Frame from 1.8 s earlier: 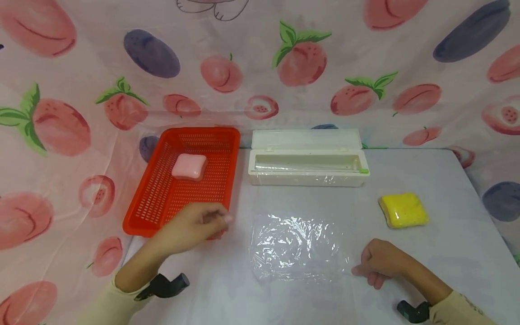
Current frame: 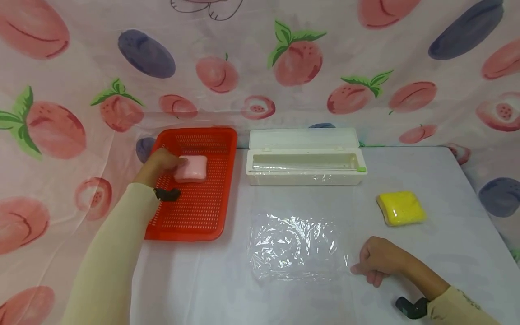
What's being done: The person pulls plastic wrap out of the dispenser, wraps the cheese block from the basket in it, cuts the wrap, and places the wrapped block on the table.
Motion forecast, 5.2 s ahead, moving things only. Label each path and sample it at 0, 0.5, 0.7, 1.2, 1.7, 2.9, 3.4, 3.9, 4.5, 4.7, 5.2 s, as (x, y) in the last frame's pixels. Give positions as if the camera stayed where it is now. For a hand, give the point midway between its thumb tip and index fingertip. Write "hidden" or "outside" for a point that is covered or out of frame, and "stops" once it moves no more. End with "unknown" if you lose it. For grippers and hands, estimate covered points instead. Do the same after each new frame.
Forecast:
pink cheese block: (191, 168) (193, 167) (192, 166) (200, 165) (222, 168) (299, 215) (305, 225) (303, 227) (303, 231) stops
left hand: (184, 162) (185, 162) (184, 161) (190, 159) (209, 162) (285, 208) (292, 219) (291, 220) (291, 224) stops

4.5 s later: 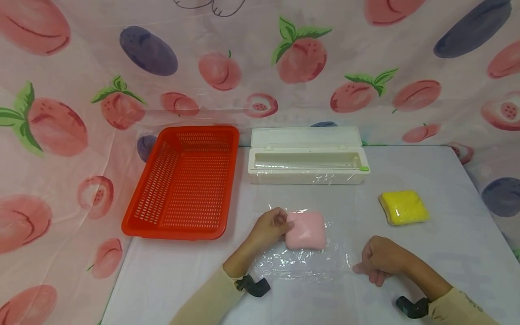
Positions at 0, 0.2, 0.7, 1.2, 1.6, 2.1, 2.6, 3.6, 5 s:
left hand: (293, 223) (293, 225) (293, 227) (293, 225) (292, 226) (277, 248) (268, 281) (271, 281) (265, 244)
right hand: (362, 271) (362, 271) (362, 271) (361, 270) (362, 271) (365, 271) (354, 270) (353, 266) (353, 248)

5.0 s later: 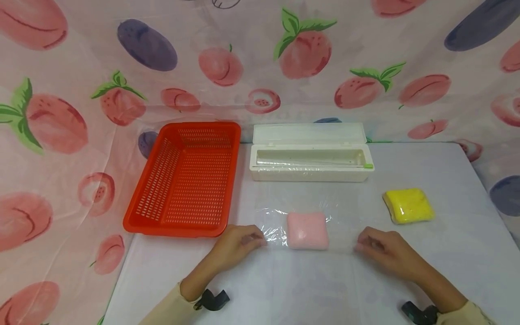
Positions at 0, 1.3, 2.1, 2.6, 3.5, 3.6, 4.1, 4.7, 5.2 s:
left hand: (267, 242) (263, 225) (263, 226) (262, 219) (303, 249) (301, 249) (294, 247) (295, 236) (297, 237)
right hand: (356, 247) (350, 232) (349, 235) (358, 222) (315, 248) (317, 248) (322, 248) (320, 242) (318, 243)

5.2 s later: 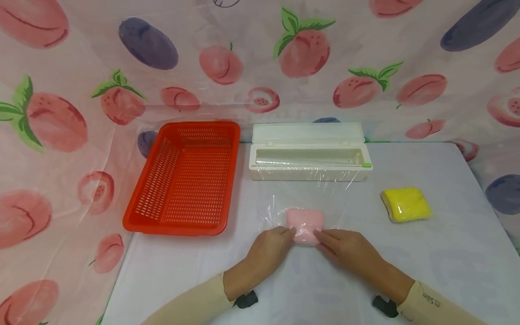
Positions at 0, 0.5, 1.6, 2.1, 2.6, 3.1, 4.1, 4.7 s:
pink cheese block: (306, 227) (305, 225) (305, 196) (304, 192) (304, 189) stops
clear plastic wrap sheet: (306, 219) (306, 217) (306, 195) (304, 190) stops
left hand: (297, 235) (297, 230) (296, 188) (290, 181) (290, 180) (292, 179) (292, 175) (318, 165)
right hand: (317, 241) (319, 232) (315, 189) (316, 181) (316, 178) (315, 179) (321, 178) (365, 164)

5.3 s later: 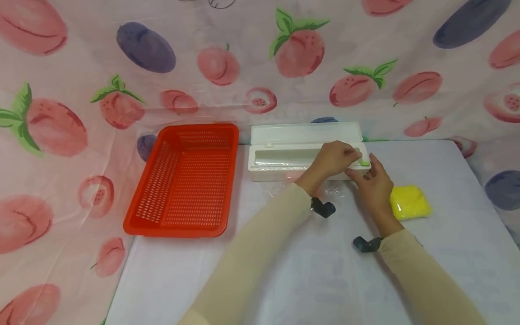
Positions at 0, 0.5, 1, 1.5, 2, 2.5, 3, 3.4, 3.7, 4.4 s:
left hand: (359, 155) (365, 160) (366, 163) (364, 162) (358, 159) (356, 160) (351, 161) (347, 161) (343, 162) (323, 161)

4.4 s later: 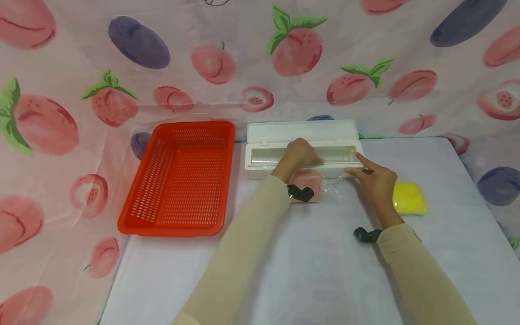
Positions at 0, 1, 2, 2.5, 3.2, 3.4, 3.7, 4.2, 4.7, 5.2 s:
left hand: (320, 160) (288, 161) (260, 163) (248, 162) (249, 160) (254, 164) (258, 179) (265, 179) (281, 181) (284, 179)
right hand: (354, 161) (354, 160) (354, 160) (354, 160) (354, 160) (355, 160) (360, 160) (347, 176) (326, 178) (317, 182)

